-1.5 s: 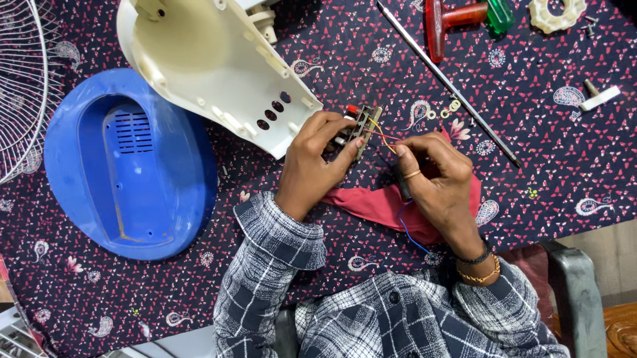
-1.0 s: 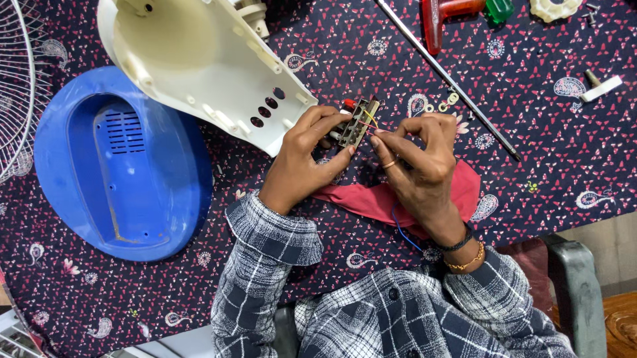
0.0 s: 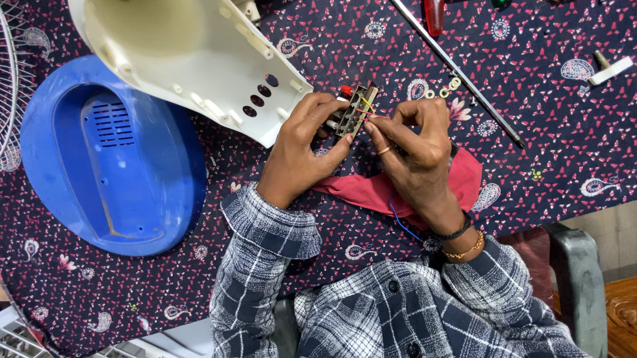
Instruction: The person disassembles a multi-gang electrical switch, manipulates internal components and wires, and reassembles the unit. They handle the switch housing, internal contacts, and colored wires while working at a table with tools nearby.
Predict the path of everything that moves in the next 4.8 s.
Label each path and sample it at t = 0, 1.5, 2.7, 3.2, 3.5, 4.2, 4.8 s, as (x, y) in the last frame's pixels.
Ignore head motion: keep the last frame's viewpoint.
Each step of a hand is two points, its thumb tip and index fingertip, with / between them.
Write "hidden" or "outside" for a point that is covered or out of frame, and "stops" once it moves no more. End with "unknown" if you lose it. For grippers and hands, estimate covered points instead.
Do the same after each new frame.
push-button switch assembly: (353, 110) (355, 116) (388, 93) (386, 94) (384, 93) (364, 97) (361, 93)
colored wire bundle with black sleeve: (390, 157) (384, 161) (393, 155) (381, 163) (379, 166) (372, 165) (370, 165)
left hand: (349, 139)/(347, 103) (356, 136)/(353, 126) (373, 109)/(375, 105) (370, 102)/(373, 99) (369, 106)/(374, 100) (353, 109)/(355, 103) (352, 107)/(355, 99)
right hand: (369, 129)/(374, 119) (365, 138)/(371, 131) (375, 146)/(384, 113) (392, 121)/(398, 101) (377, 117)/(388, 103) (373, 124)/(378, 103) (361, 114)/(367, 99)

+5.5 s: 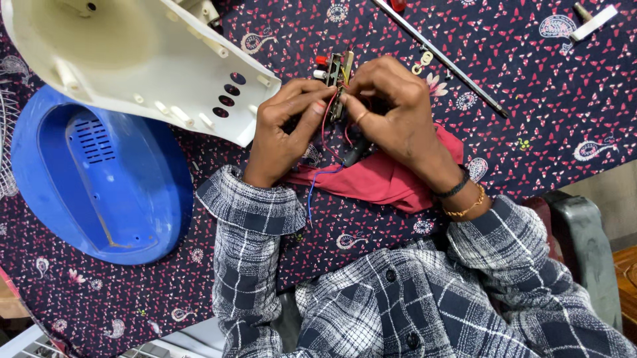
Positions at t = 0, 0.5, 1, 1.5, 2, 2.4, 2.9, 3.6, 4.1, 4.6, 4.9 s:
push-button switch assembly: (337, 80) (347, 77) (359, 85) (352, 88) (354, 84) (349, 84) (343, 86) (333, 87) stops
colored wire bundle with black sleeve: (354, 152) (359, 150) (360, 151) (368, 148) (366, 149) (366, 149) (354, 142) (367, 138) (357, 142) stops
left hand: (326, 107)/(335, 88) (335, 129)/(359, 100) (331, 130)/(340, 75) (327, 130)/(340, 69) (328, 130)/(345, 71) (323, 130)/(343, 73) (315, 120)/(336, 81) (317, 148)/(321, 124) (316, 140)/(317, 135) (296, 127)/(298, 112) (320, 145)/(323, 120)
right hand: (347, 98)/(354, 91) (352, 116)/(356, 95) (374, 103)/(373, 92) (383, 101)/(382, 89) (371, 109)/(364, 87) (371, 108)/(360, 91) (358, 164)/(337, 155) (360, 142)/(356, 133) (338, 153)/(332, 143) (351, 136)/(351, 125) (352, 144)/(350, 137)

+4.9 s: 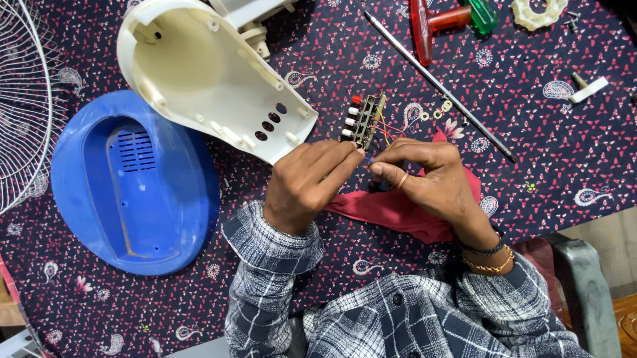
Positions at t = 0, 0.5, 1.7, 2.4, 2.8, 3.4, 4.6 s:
colored wire bundle with black sleeve: (383, 169) (391, 165) stops
left hand: (351, 169)/(357, 149) (338, 145)/(338, 138) (358, 151)/(358, 133) stops
right hand: (375, 171)/(373, 165) (391, 160)/(389, 148) (382, 154)/(384, 145) stops

